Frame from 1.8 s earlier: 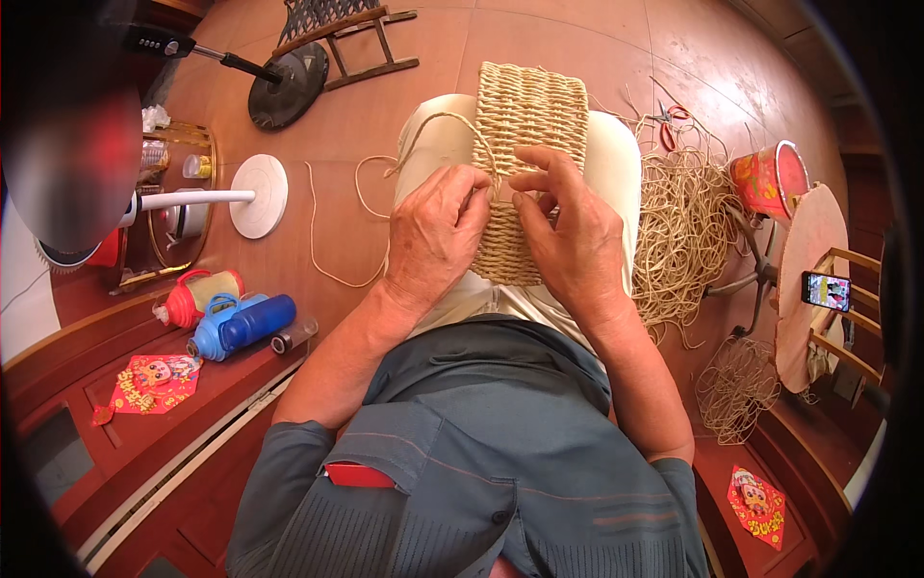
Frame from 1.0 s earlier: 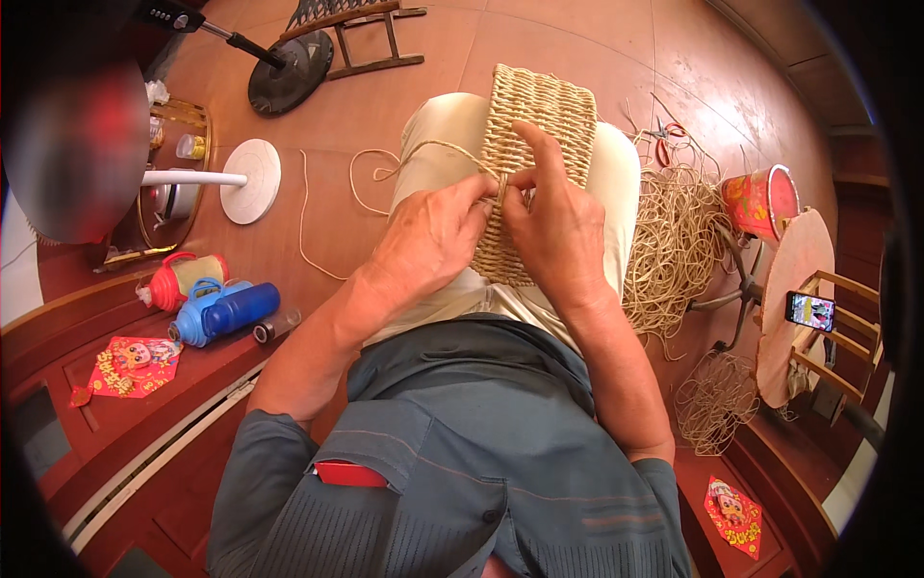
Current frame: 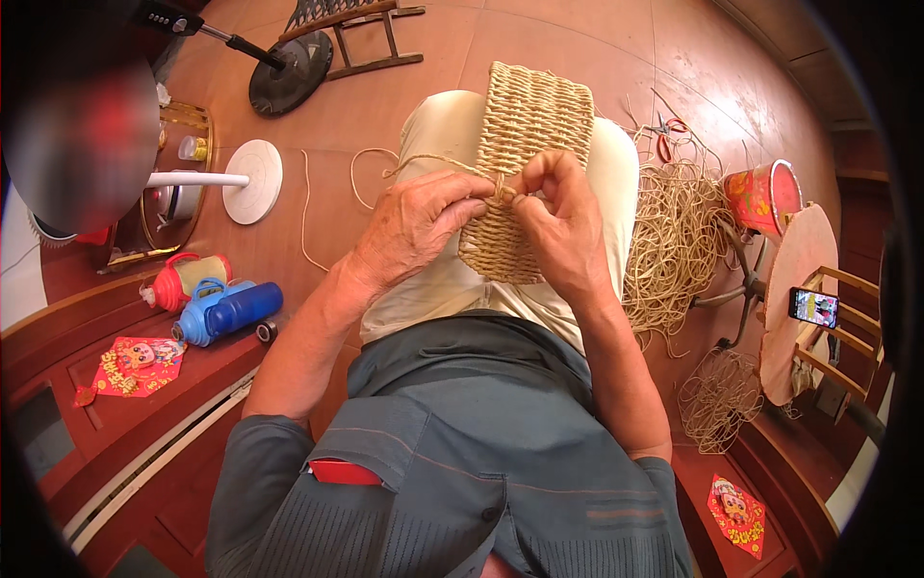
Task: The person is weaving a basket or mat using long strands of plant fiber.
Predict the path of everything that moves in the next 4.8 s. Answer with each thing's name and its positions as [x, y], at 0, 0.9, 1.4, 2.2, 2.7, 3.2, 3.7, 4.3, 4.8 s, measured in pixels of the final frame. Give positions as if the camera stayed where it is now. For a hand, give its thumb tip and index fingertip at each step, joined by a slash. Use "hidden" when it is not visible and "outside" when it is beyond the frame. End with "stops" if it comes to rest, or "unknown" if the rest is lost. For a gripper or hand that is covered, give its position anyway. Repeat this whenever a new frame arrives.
long fiber weaving strand: [433, 158] [612, 196] [575, 192] [580, 181] [578, 168] [572, 176] [637, 241] [603, 225] [639, 244]
left hand: [479, 208]/[486, 188] [528, 201]/[527, 195] [529, 209]/[535, 199] [522, 233]/[524, 203] [518, 207]/[536, 193] [508, 221]/[530, 201] [388, 146]/[401, 140] [439, 157]/[446, 161] [453, 166]/[459, 177]
right hand: [521, 195]/[525, 176] [747, 232]/[751, 230] [577, 227]/[579, 207] [562, 215]/[574, 177] [566, 200]/[582, 193] [585, 209]/[600, 209] [770, 306]/[770, 311] [656, 245]/[665, 219] [713, 287]/[714, 287]

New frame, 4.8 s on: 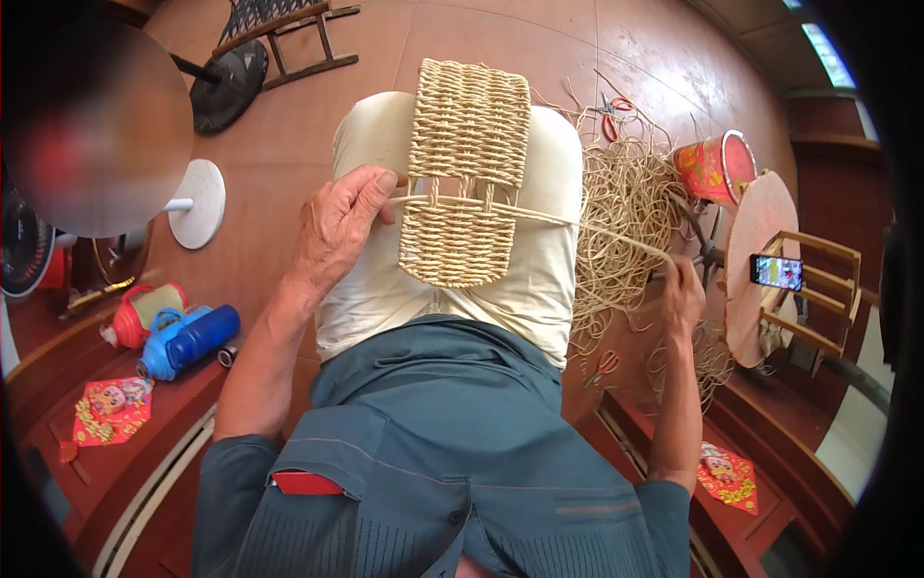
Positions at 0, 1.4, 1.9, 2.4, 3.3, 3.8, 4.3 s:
woven straw basket: [466, 169] [461, 177] [459, 182] [456, 178] [451, 172] [451, 166] [453, 152]
long fiber weaving strand: [592, 228] [560, 219] [564, 231] [555, 214] [553, 211] [554, 177] [548, 171]
left hand: [391, 173]/[399, 183] [415, 215]/[419, 212] [410, 232]/[413, 226] [404, 230]/[399, 214] [466, 242]/[478, 224] [473, 240]/[494, 221] [468, 234]/[487, 222]
right hand: [672, 265]/[673, 265] [530, 218]/[517, 220] [530, 231]/[515, 238] [520, 232]/[514, 236] [515, 229]/[510, 218] [514, 231]/[491, 222] [494, 223]/[468, 230]

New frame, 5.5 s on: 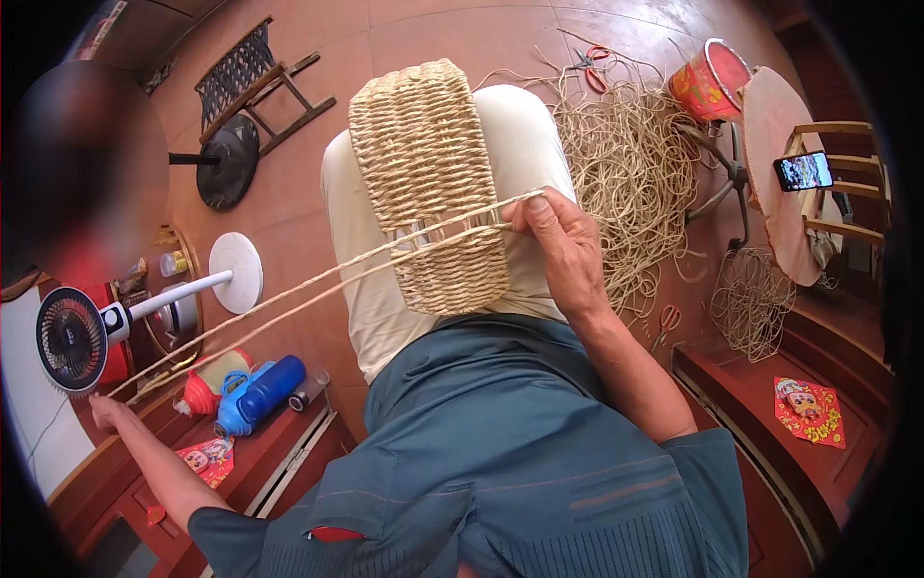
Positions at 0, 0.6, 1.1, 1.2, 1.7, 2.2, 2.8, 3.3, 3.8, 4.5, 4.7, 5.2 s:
woven straw basket: [430, 185] [430, 189] [430, 188] [423, 187] [421, 178] [417, 180] [420, 167] [433, 178] [430, 183] [447, 291] [415, 111] [426, 175]
long fiber weaving strand: [332, 275] [383, 252] [428, 221] [445, 201] [453, 185] [445, 186] [448, 200] [422, 214] [395, 230] [210, 274] [316, 208] [386, 160]
left hand: [70, 419]/[75, 419] [290, 282]/[305, 290] [332, 280]/[344, 249] [431, 281]/[453, 249] [483, 263]/[496, 220] [476, 264]/[495, 219] [479, 252]/[499, 199] [476, 265]/[489, 242] [365, 266]/[371, 248] [454, 154]/[453, 133] [448, 268]/[444, 222] [421, 254]/[411, 204]
right hand: [525, 189]/[505, 223] [536, 184]/[521, 227] [522, 185]/[512, 223] [510, 182]/[506, 220] [510, 195]/[506, 185] [505, 237]/[517, 187] [491, 230]/[492, 178] [498, 240]/[514, 198] [494, 256]/[465, 231] [471, 280]/[460, 227] [476, 273]/[463, 233] [458, 270]/[458, 228]

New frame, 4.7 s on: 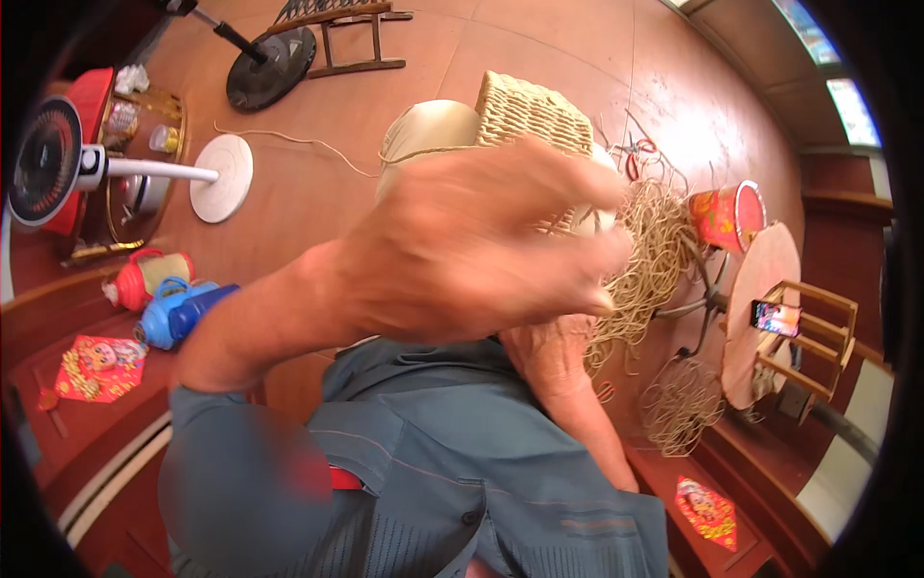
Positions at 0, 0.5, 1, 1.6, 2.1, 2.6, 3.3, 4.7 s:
woven straw basket: [528, 123] [517, 181] [501, 174] [504, 169] [516, 193] [515, 190] [515, 185] [480, 168]
long fiber weaving strand: [419, 152] [490, 148] [503, 134] [508, 126] [456, 206] [432, 195] [490, 219] [361, 207]
left hand: [572, 269]/[589, 233] [479, 244]/[508, 198] [460, 238]/[493, 178] [452, 232]/[448, 190] [421, 187]/[426, 169] [396, 168]/[400, 154] [425, 176]/[436, 148] [271, 176]/[299, 168]
right hand: [503, 284]/[512, 244] [494, 273]/[511, 238] [483, 261]/[486, 237] [476, 267]/[496, 235] [500, 272]/[512, 246] [477, 272]/[468, 233] [448, 275]/[460, 232] [413, 245]/[417, 245]

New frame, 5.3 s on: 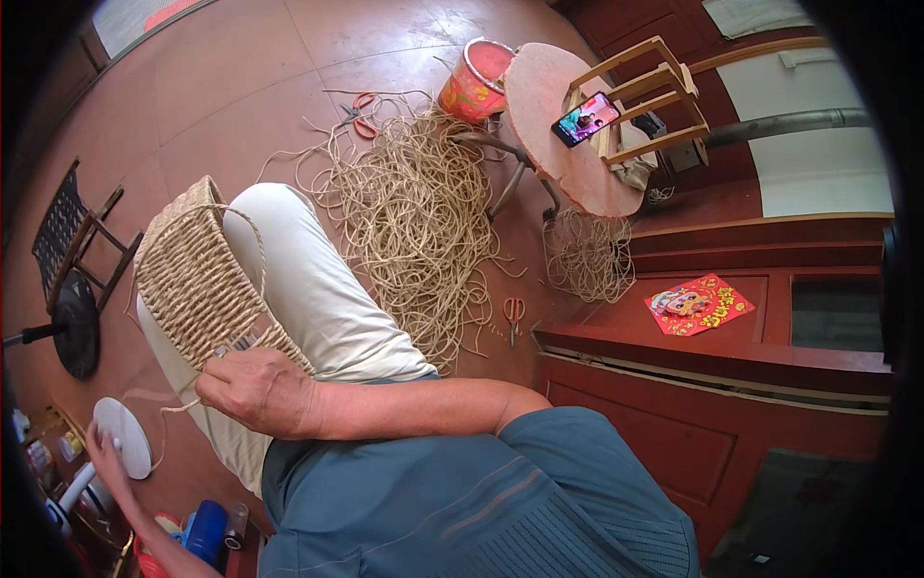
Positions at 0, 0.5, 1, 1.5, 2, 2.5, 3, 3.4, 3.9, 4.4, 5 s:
woven straw basket: [206, 286] [226, 273] [225, 269] [227, 269] [238, 282] [241, 289] [219, 285] [216, 280] [234, 297] [222, 290] [220, 280]
long fiber weaving strand: [176, 407] [187, 364] [197, 369] [177, 367] [216, 391] [215, 376] [204, 378] [199, 361] [209, 359] [162, 347] [186, 388]
left hand: [96, 433]/[87, 422] [152, 385]/[157, 380] [136, 386]/[125, 356] [119, 405]/[120, 395] [129, 443]/[126, 432] [238, 395]/[233, 369] [220, 398]/[215, 367] [213, 389]/[213, 358] [220, 383]/[219, 362] [208, 367]/[211, 319] [204, 364]/[194, 330]
right hand: [219, 393]/[223, 388] [234, 384]/[235, 378] [238, 385]/[239, 378] [236, 384]/[234, 377] [253, 361]/[254, 360] [254, 349]/[251, 348] [233, 368]/[231, 357] [234, 379]/[240, 371] [258, 394]/[234, 363] [247, 400]/[229, 368] [241, 392]/[231, 367]

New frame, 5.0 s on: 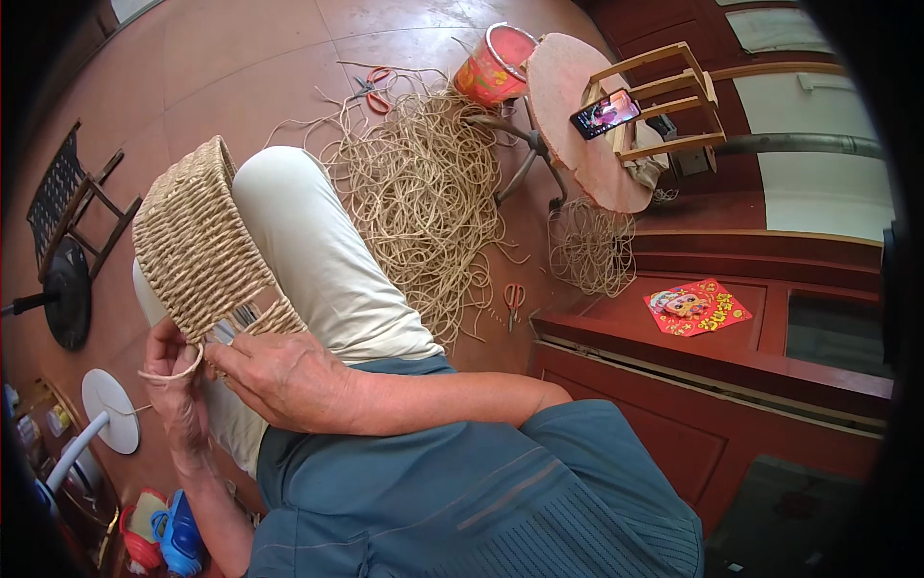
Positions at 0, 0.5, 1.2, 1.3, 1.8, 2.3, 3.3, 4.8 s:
woven straw basket: [206, 257] [207, 262] [212, 258] [211, 255] [211, 283] [213, 278] [218, 272] [204, 253]
long fiber weaving strand: [173, 376] [170, 343] [142, 411] [138, 412] [203, 315] [175, 364] [145, 298] [182, 344]
left hand: [192, 348]/[179, 312] [150, 414]/[146, 358] unknown
right hand: [231, 378]/[220, 351] [215, 388]/[197, 364] [197, 381]/[224, 366] [196, 369]/[227, 363] [231, 318]/[259, 353] [229, 306]/[251, 345] [199, 318]/[196, 311] [236, 333]/[239, 325]

